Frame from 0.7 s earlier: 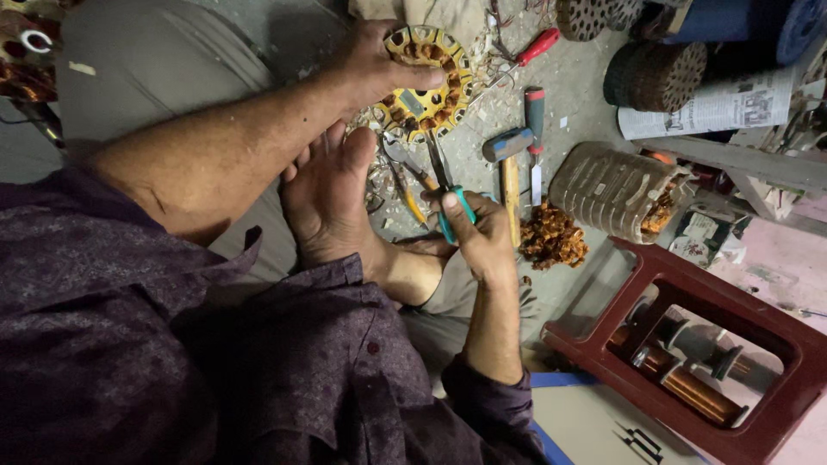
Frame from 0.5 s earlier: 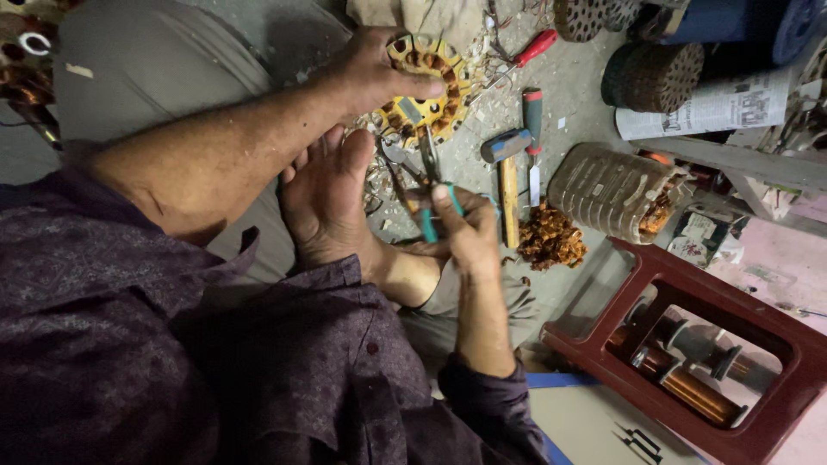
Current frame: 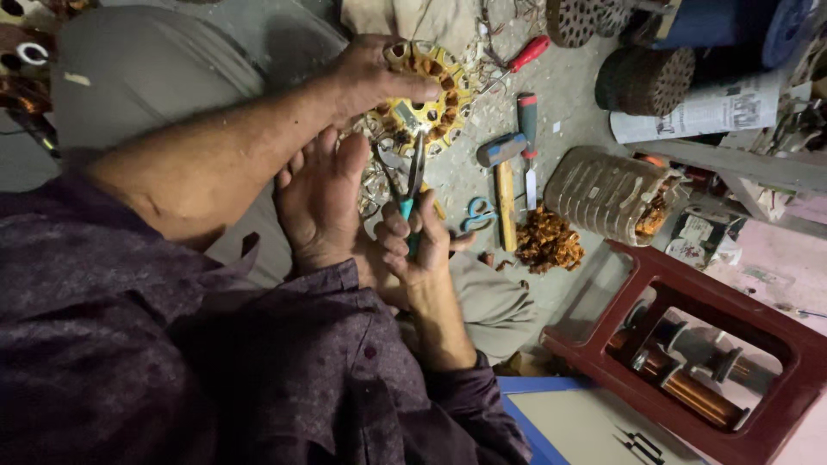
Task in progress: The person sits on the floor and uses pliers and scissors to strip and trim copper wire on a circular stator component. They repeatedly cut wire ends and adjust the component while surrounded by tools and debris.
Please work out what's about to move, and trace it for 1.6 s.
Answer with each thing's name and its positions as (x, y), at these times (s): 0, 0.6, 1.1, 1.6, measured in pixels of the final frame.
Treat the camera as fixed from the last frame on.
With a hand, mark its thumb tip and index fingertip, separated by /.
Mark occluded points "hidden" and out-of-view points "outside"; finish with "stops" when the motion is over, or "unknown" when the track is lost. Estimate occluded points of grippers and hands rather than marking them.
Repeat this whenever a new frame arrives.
yellow circular stator with copper coils: (420, 97) (414, 82) (418, 97) (419, 97)
teal-handled needle-nose pliers: (411, 196) (448, 187) (426, 185) (428, 207)
left hand: (442, 90)/(443, 68) (440, 70)/(427, 32) (437, 95)/(433, 61) (441, 91)/(438, 65)
right hand: (439, 195)/(419, 227) (443, 195)/(432, 200) (434, 185)/(418, 204) (433, 215)/(416, 222)

